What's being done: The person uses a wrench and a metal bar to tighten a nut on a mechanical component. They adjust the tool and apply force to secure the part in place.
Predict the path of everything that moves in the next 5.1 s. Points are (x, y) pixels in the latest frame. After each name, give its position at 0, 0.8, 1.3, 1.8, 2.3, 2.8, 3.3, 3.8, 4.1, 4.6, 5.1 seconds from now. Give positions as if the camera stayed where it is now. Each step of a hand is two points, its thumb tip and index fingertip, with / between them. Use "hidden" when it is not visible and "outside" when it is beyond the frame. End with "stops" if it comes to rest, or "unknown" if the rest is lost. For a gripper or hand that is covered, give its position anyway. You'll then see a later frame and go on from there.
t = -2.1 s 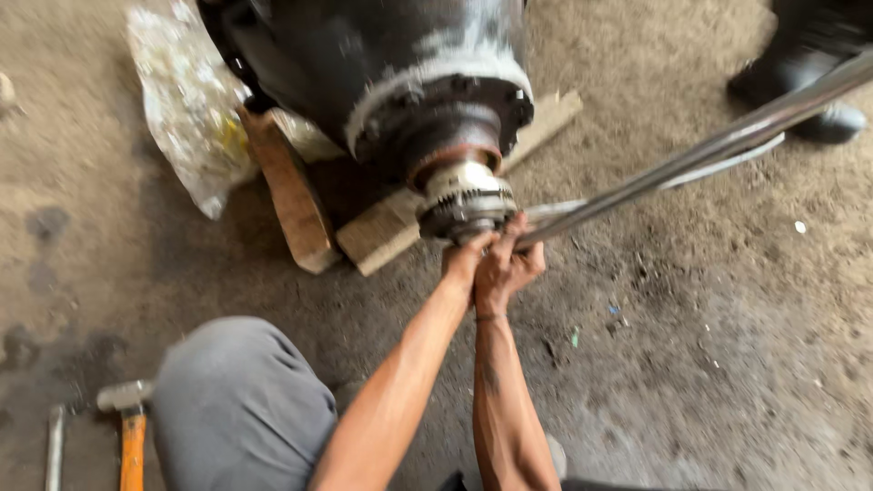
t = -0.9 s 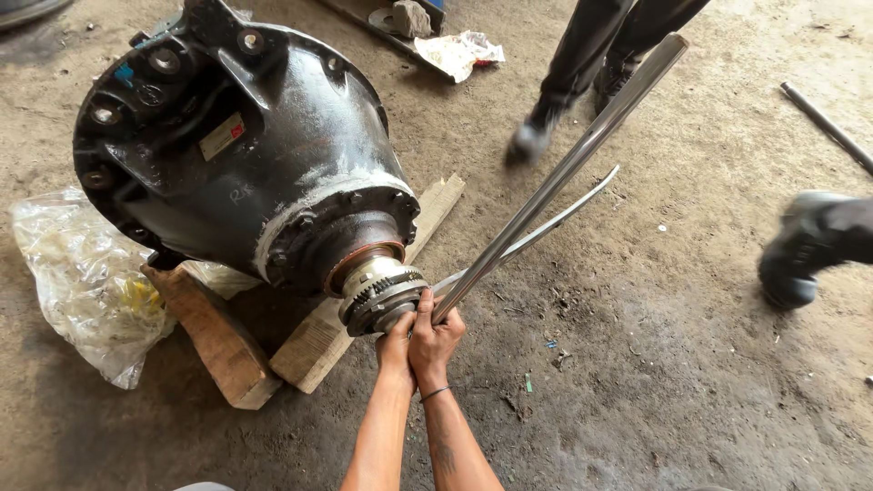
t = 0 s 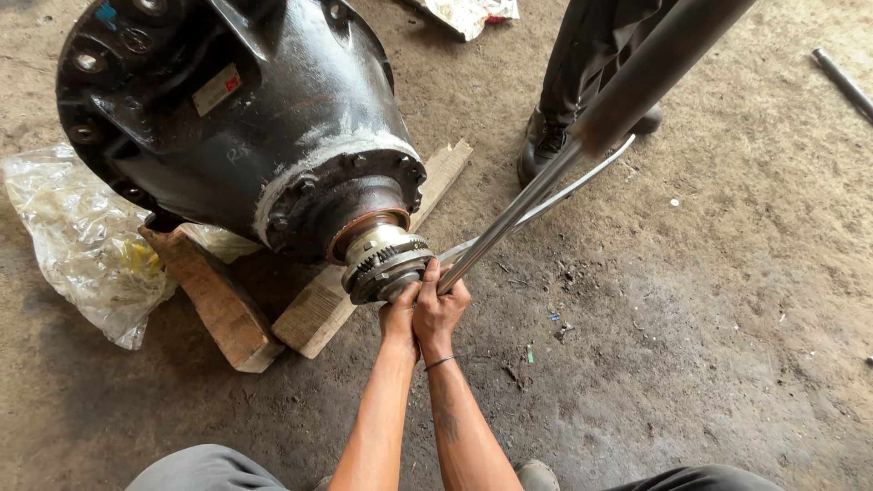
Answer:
long steel socket wrench: (513, 214) (502, 227) (514, 223) (521, 223) (522, 221) (525, 218) (526, 218) stops
left hand: (418, 282)/(417, 283) (419, 284)/(418, 282) (427, 280)/(425, 278) (432, 282)/(431, 282) stops
right hand: (433, 263)/(429, 284) (435, 259)/(431, 281) (443, 256)/(437, 276) (449, 254)/(441, 274) (450, 253)/(441, 273) (451, 253)/(442, 274) (452, 252)/(443, 274) (452, 252)/(442, 274) (453, 252)/(443, 274) stops

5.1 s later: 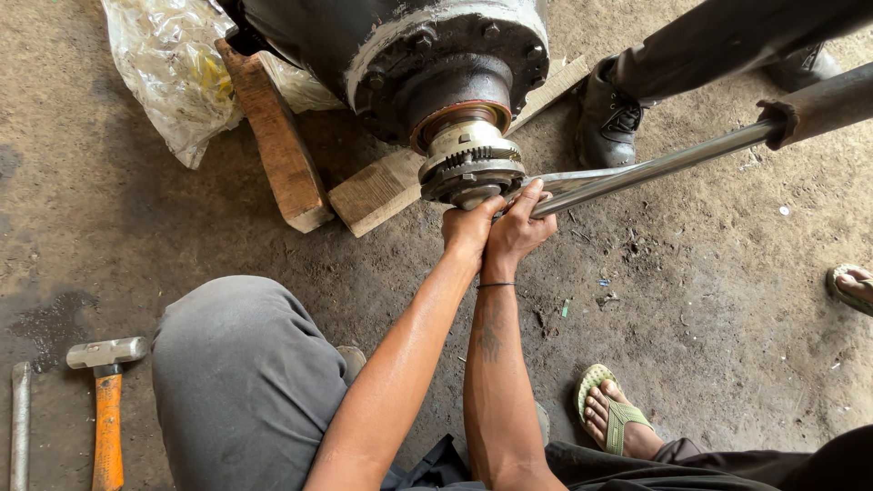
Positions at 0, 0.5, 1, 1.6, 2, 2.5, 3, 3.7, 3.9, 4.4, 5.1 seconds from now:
long steel socket wrench: (633, 175) (634, 175) (630, 180) (622, 188) (620, 190) (589, 210) (578, 213) (613, 209) (629, 213) (590, 131) (649, 137)
left hand: (502, 204)/(491, 204) (502, 201)/(489, 202) (504, 204)/(488, 206) (503, 203)/(488, 207) (503, 204)/(485, 208) (503, 204)/(482, 207) (500, 202)/(479, 205) (490, 204)/(476, 205) (498, 222)/(489, 229) (489, 198)/(491, 205) (488, 196)/(498, 191)
right hand: (541, 181)/(517, 196) (540, 181)/(518, 195) (543, 183)/(518, 197) (544, 186)/(519, 196) (542, 187)/(519, 197) (533, 197)/(516, 201) (529, 199)/(512, 202) (586, 203)/(558, 210) (603, 209)/(570, 223) (538, 157)/(520, 178) (508, 184)/(497, 199)

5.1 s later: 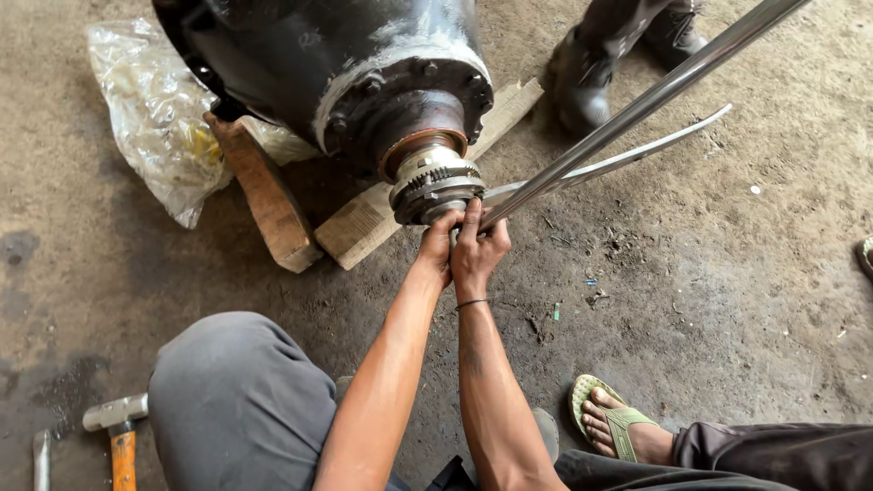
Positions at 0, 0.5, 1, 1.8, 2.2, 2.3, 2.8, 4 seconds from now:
long steel socket wrench: (600, 139) (617, 150) (572, 173) (560, 178) (569, 178) (575, 174) (585, 180) (586, 183)
left hand: (464, 215)/(475, 209) (465, 221)/(471, 225) (462, 222)/(470, 226) (454, 224)/(462, 228) (459, 223)/(466, 228) stops

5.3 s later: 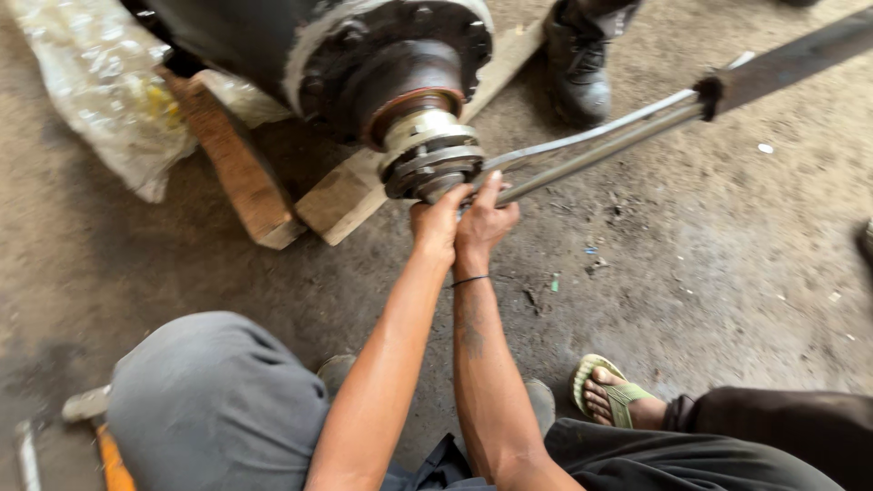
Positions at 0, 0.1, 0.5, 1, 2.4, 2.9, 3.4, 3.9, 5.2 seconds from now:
long steel socket wrench: (584, 160) (580, 160) (572, 165) (541, 195) (562, 101) (602, 102) (593, 104) (605, 113) (587, 131)
right hand: (498, 173)/(480, 186) (497, 172)/(479, 186) (492, 174)/(473, 189) (489, 180)/(470, 185) (505, 151)/(491, 174) (523, 143)/(505, 167) (473, 164)/(469, 182) (480, 164)/(475, 180) (482, 166)/(474, 182)

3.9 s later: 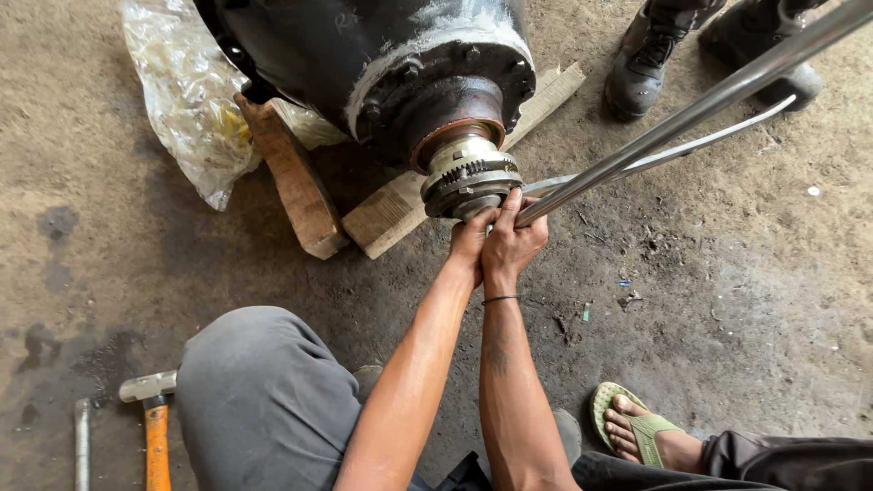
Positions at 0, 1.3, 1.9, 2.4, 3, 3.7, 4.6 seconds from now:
long steel socket wrench: (641, 147) (623, 164) (628, 162) (629, 162) (629, 163) (635, 172) (634, 174)

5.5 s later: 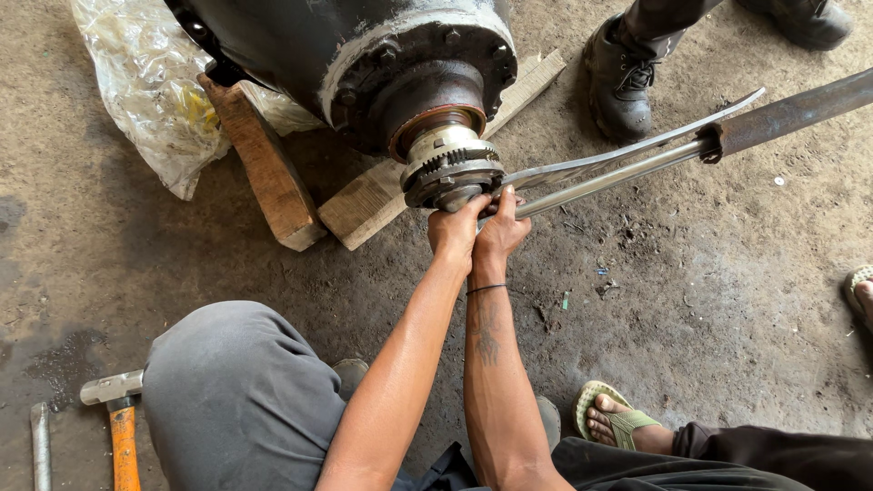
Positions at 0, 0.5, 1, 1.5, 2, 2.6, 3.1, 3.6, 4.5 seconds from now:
long steel socket wrench: (597, 184) (579, 198) (564, 204) (587, 192) (628, 163) (622, 130) (600, 117) (613, 120) (571, 156)
left hand: (487, 200)/(476, 203) (485, 202)/(470, 208) (483, 200)/(466, 204) (476, 194)/(459, 197) (486, 217)/(488, 225) (477, 193)/(473, 203) (459, 193)/(477, 192) stops
right hand: (512, 188)/(499, 196) (508, 196)/(494, 199) (505, 195)/(487, 197) (574, 187)/(550, 193) (594, 175)/(566, 194) (556, 147)/(537, 175) (477, 182)/(477, 198) stops

